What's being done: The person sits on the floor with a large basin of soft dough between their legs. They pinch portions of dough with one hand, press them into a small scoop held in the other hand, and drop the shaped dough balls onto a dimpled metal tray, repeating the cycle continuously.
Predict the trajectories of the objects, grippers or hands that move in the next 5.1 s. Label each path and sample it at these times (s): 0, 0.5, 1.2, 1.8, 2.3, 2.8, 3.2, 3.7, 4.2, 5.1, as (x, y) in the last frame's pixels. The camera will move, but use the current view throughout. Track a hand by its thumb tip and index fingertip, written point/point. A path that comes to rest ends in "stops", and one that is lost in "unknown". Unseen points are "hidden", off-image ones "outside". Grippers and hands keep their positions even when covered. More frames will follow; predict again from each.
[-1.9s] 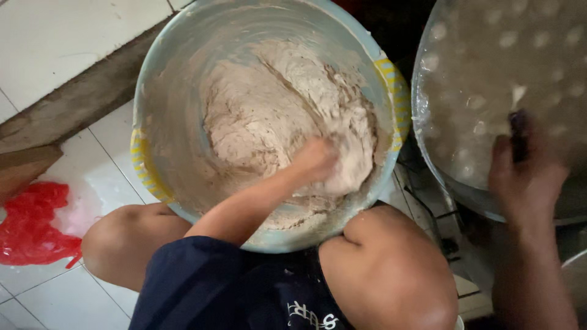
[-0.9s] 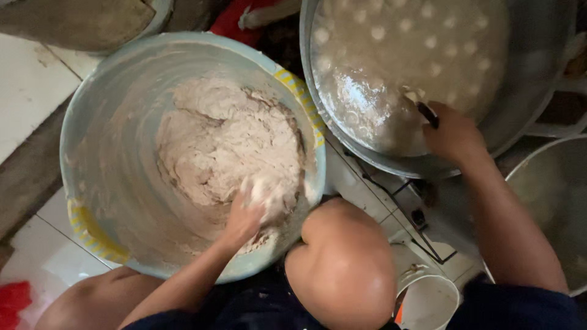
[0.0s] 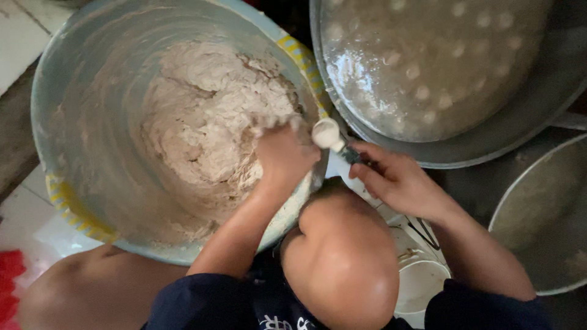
small white scoop with black handle: (341, 148) (394, 112) (375, 113) (385, 120) (340, 150) (403, 107) (334, 152) (417, 95) (330, 150) (430, 39)
left hand: (314, 145)/(304, 138) (310, 131)/(303, 134) (286, 97)/(252, 97) (323, 136)/(314, 136) (313, 142)/(306, 132) (315, 132)/(307, 138) (321, 140)/(313, 137) (307, 135)/(303, 131) (321, 149)/(316, 141) (308, 136)/(307, 132)
right hand: (359, 172)/(350, 150) (398, 139)/(394, 123) (388, 140)/(381, 117) (400, 145)/(395, 131) (361, 169)/(350, 150) (407, 134)/(405, 115) (350, 173)/(341, 151) (422, 119)/(425, 93) (346, 174)/(341, 146) (430, 63)/(441, 37)

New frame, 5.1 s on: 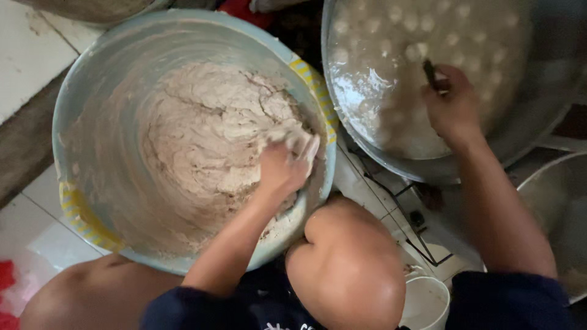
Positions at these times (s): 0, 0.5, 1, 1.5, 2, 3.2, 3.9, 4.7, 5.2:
small white scoop with black handle: (426, 64) (339, 147) (391, 87) (339, 147) (359, 108) (337, 138) (407, 81) (347, 125) (429, 51)
left hand: (311, 151)/(309, 147) (328, 147)/(319, 143) (314, 135)/(305, 128) (324, 148)/(317, 140) (291, 186)/(266, 184) (323, 138)/(310, 133) (311, 128)/(305, 127) (298, 103)/(255, 95) (306, 140)/(304, 136)
right hand: (425, 85)/(435, 62) (359, 167)/(354, 146) (402, 108)/(402, 87) (356, 166)/(353, 143) (377, 126)/(368, 115) (357, 158)/(353, 138) (413, 102)/(414, 80) (368, 147)/(359, 130) (432, 73)/(442, 54)

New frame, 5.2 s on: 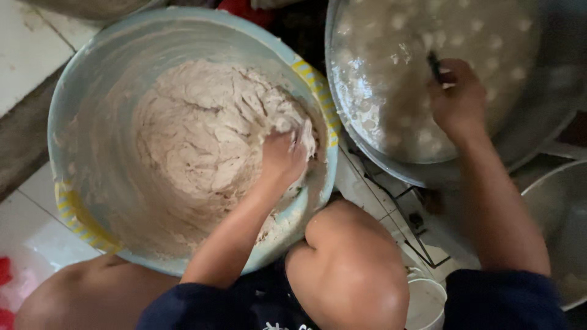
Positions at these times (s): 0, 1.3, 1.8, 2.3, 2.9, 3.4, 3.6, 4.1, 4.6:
small white scoop with black handle: (431, 55) (383, 111) (333, 153) (436, 73) (394, 108) (334, 157) (364, 134) (364, 141) (355, 144)
left hand: (305, 142)/(303, 138) (320, 135)/(310, 147) (320, 153)/(304, 140) (279, 205)/(251, 197) (314, 132)/(306, 140) (319, 152)/(314, 140) (311, 136)/(294, 131) (322, 140)/(312, 149) (314, 135)/(303, 134)
right hand: (434, 77)/(444, 58) (398, 133)/(394, 119) (357, 171)/(348, 156) (435, 95)/(449, 78) (405, 133)/(400, 119) (354, 176)/(343, 162) (381, 157)/(372, 139) (382, 164)/(379, 145) (373, 169)/(365, 147)

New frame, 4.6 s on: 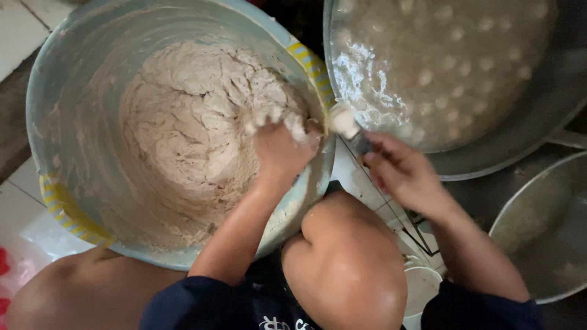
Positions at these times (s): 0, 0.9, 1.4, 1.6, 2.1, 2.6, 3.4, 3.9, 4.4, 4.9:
small white scoop with black handle: (353, 133) (336, 152) (445, 75) (463, 71) (346, 141) (393, 115) (337, 157) (445, 96) (336, 153) (405, 60)
mass of soft beige dough: (209, 119) (207, 120) (216, 129) (214, 124) (208, 120) (210, 121) (205, 119) (207, 119) (206, 121) (217, 128)
left hand: (311, 123)/(300, 123) (327, 145)/(320, 137) (262, 64)/(229, 57) (285, 106)/(273, 104) (326, 140)/(315, 140) (308, 127)/(298, 113) (319, 138)/(313, 134) (309, 129)/(305, 134) (322, 147)/(321, 135) (251, 82)/(222, 88)
right hand: (372, 159)/(364, 136) (350, 179)/(346, 154) (446, 101)/(457, 72) (469, 98)/(483, 72) (366, 166)/(360, 144) (402, 142)/(400, 118) (356, 176)/(346, 159) (442, 122)/(447, 99) (351, 175)/(344, 149) (407, 84)/(406, 64)

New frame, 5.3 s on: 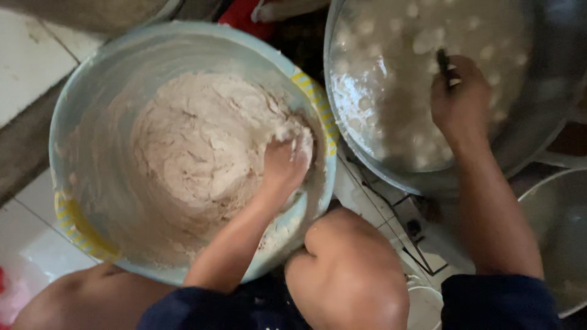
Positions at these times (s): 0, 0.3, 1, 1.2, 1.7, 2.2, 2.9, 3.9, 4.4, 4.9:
small white scoop with black handle: (440, 55) (354, 143) (371, 109) (384, 107) (330, 165) (392, 74) (335, 147) (416, 149) (388, 170) (394, 115)
mass of soft beige dough: (216, 145) (214, 143) (211, 146) (213, 146) (209, 146) (212, 144) (216, 138) (225, 151) (233, 151) (224, 141)
left hand: (305, 148)/(307, 135) (323, 146)/(311, 153) (310, 142)/(306, 137) (315, 141)/(307, 149) (320, 154)/(314, 147) (307, 144)/(304, 142) (293, 144)/(281, 137) (278, 118)/(265, 112) (180, 188)/(179, 187) (264, 182)/(252, 169)
right hand: (441, 77)/(448, 64) (376, 163)/(369, 149) (384, 129)/(382, 106) (395, 133)/(392, 118) (348, 184)/(338, 166) (398, 91)/(399, 69) (350, 167)/(340, 146) (411, 172)/(418, 159) (385, 192)/(392, 175) (390, 136)/(405, 111)

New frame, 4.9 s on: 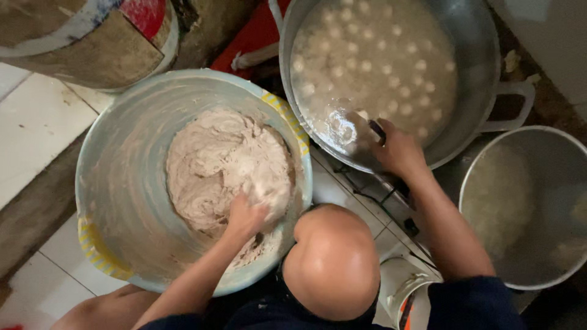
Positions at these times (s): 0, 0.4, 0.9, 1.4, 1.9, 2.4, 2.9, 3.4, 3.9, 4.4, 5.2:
small white scoop with black handle: (371, 124) (395, 120) (318, 173) (370, 131) (391, 119) (322, 181) (370, 145) (309, 180) (342, 138) (393, 131) (371, 136)
mass of soft beige dough: (229, 172) (225, 171) (224, 171) (224, 177) (223, 168) (222, 170) (221, 170) (218, 170) (219, 179) (221, 174) (221, 169)
left hand: (269, 204)/(257, 195) (295, 157)/(289, 164) (308, 172)/(302, 169) (274, 164)/(252, 165) (310, 163)/(301, 171) (309, 176)/(303, 169) (300, 166)/(295, 172) (299, 188)/(294, 179) (256, 139)/(231, 134) (287, 173)/(276, 165) (296, 162)/(292, 170)
right hand: (371, 142)/(379, 119) (399, 139)/(403, 119) (337, 190)/(329, 174) (377, 149)/(374, 133) (398, 139)/(397, 131) (341, 197)/(330, 182) (381, 164)/(378, 145) (323, 198)/(313, 178) (348, 163)/(346, 133) (400, 150)/(403, 130) (378, 156)/(376, 139)

